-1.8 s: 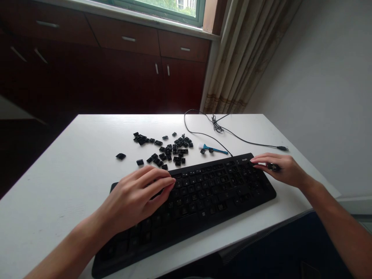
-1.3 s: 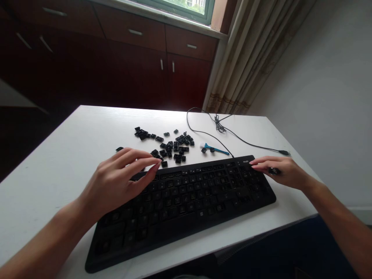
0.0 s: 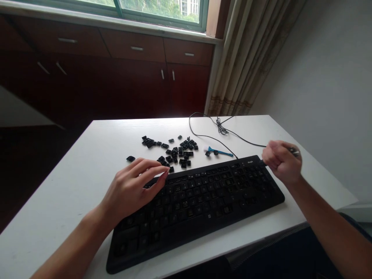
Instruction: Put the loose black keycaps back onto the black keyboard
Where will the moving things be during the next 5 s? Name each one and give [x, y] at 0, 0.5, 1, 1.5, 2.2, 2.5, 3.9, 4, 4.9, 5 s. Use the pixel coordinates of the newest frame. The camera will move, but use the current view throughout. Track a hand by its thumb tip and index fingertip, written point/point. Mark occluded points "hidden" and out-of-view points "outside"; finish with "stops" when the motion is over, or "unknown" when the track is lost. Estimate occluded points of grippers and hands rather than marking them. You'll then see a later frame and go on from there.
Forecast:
black screwdriver-like tool: [286, 154] [249, 144] [201, 143] [199, 144] [200, 144] [199, 143] [189, 161] [188, 164] [197, 173] [197, 174]
black keycap: hidden hidden hidden hidden hidden [191, 145] [168, 167] [168, 171] [180, 161] [180, 162]
left hand: [163, 176]/[170, 172] [151, 159]/[152, 148] [140, 159]/[145, 155] [144, 163]/[150, 159] [147, 165]/[152, 161] [147, 165]/[153, 160] [165, 181]/[164, 165] [166, 182]/[166, 169] [162, 174]/[164, 161] [163, 174]/[166, 160]
right hand: [275, 142]/[286, 161] [235, 145]/[233, 138] [191, 149]/[192, 141] [191, 150]/[192, 143] [191, 150]/[193, 144] [190, 151]/[192, 144] [168, 174]/[173, 165] [166, 178]/[171, 170] [182, 156]/[178, 161] [182, 156]/[178, 161]

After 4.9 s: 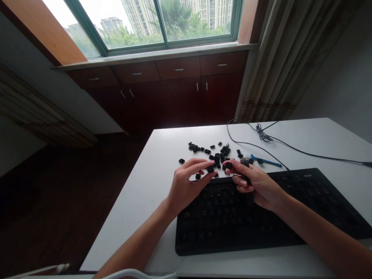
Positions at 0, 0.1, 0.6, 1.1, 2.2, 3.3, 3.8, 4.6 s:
black screwdriver-like tool: [246, 178] [247, 179] [244, 175] [246, 179] [323, 183] [326, 188] [326, 187] [354, 171]
black keycap: [228, 165] [228, 166] [231, 166] [232, 169] [296, 181] [296, 183] [295, 180] hidden
black keycap: [210, 169] [211, 169] [212, 175] [208, 165] [221, 184] stops
left hand: [213, 176]/[216, 164] [214, 176]/[216, 163] [218, 181]/[212, 171] [213, 172]/[214, 161] [223, 190]/[226, 180] [224, 186]/[219, 179] stops
right hand: [231, 160]/[226, 165] [231, 161]/[226, 165] [234, 158]/[231, 169] [234, 159]/[226, 169] [303, 185]/[300, 183] [309, 190]/[294, 180] [312, 192]/[296, 179] [320, 155]/[341, 180]

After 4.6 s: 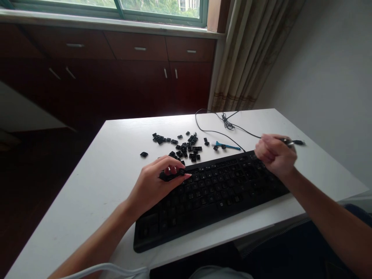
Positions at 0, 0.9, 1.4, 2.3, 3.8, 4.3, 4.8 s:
black screwdriver-like tool: [280, 146] [254, 161] [199, 177] [274, 179] [305, 166] [290, 160] [275, 163]
black keycap: [181, 172] [183, 173] [184, 177] [255, 174] hidden hidden hidden
right hand: [260, 136]/[273, 155] [237, 165]/[240, 163] [185, 184]/[187, 173] [259, 178]/[257, 173] [293, 149]/[305, 177] [278, 144]/[291, 168] [257, 155]/[270, 175]

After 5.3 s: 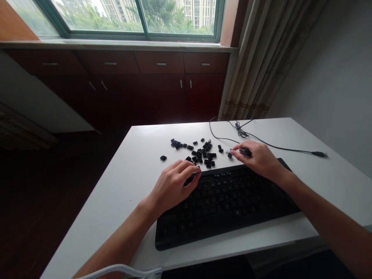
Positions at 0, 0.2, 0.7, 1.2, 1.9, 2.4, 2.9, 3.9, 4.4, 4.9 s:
black screwdriver-like tool: [246, 152] [231, 150] [230, 152] [223, 167] [222, 170] [219, 175] [220, 176] [218, 166] [244, 179] [292, 179]
black keycap: [221, 150] [221, 150] [212, 156] [198, 166] [197, 167] [198, 167] [198, 167] [200, 167] [226, 173] [270, 174]
left hand: [198, 177]/[201, 174] [197, 176]/[200, 174] [200, 176]/[202, 162] [199, 174]/[201, 161] [198, 172]/[201, 164] [199, 174]/[202, 162] [198, 173]/[200, 164] [198, 176]/[204, 164] [204, 184]/[210, 175] [200, 181]/[207, 177]
right hand: [233, 153]/[234, 152] [221, 153]/[225, 151] [215, 159]/[216, 161] [205, 165]/[208, 173] [203, 167]/[199, 167] [203, 165]/[201, 171] [202, 167]/[198, 171] [201, 178]/[201, 165] [230, 178]/[228, 172] [274, 177]/[273, 174]

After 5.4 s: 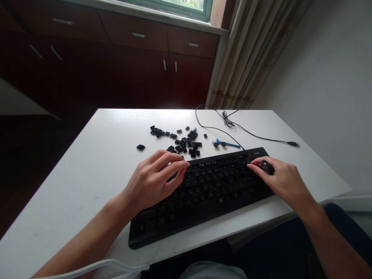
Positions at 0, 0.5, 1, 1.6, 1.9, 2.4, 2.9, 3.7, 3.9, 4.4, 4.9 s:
black screwdriver-like tool: [266, 167] [268, 177] [269, 179] [269, 179] [263, 178] [265, 176] [264, 172] [261, 165] [261, 164] [258, 160] [179, 136]
left hand: [183, 172]/[190, 166] [182, 172]/[189, 167] [182, 172]/[188, 168] [183, 171]/[188, 167] [182, 172]/[188, 167] [182, 172]/[188, 167] [182, 171]/[187, 167] [180, 171]/[187, 166] [180, 170]/[187, 165] [141, 144]/[140, 139] [145, 148]/[147, 146]
right hand: [252, 166]/[253, 165] [254, 171]/[253, 168] [256, 172]/[255, 172] [255, 172]/[255, 170] stops

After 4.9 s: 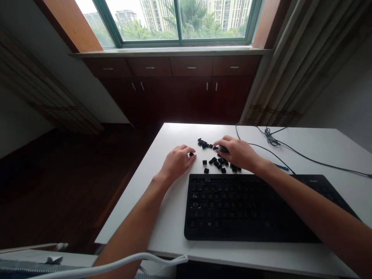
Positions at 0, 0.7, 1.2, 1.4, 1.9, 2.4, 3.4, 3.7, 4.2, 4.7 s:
black screwdriver-like tool: [223, 149] [209, 147] [221, 148] [236, 152] [333, 196] [326, 230] [322, 240] [345, 237] [356, 242] [328, 253]
black keycap: hidden [204, 145] [208, 150] [220, 155] [295, 184] [293, 216] [292, 220] [307, 214] [314, 215] [292, 225]
left hand: [196, 155]/[196, 154] [199, 157]/[199, 155] [202, 157]/[201, 154] [205, 158]/[205, 154] [213, 165]/[215, 161] [217, 170]/[220, 167] stops
right hand: [218, 152]/[215, 146] [205, 150]/[205, 149] [207, 153]/[210, 152] [221, 156]/[223, 154] [304, 195]/[296, 185] [304, 228]/[293, 212] [307, 232]/[291, 216] [323, 228]/[309, 211] [329, 234]/[318, 218] [317, 239]/[295, 229]

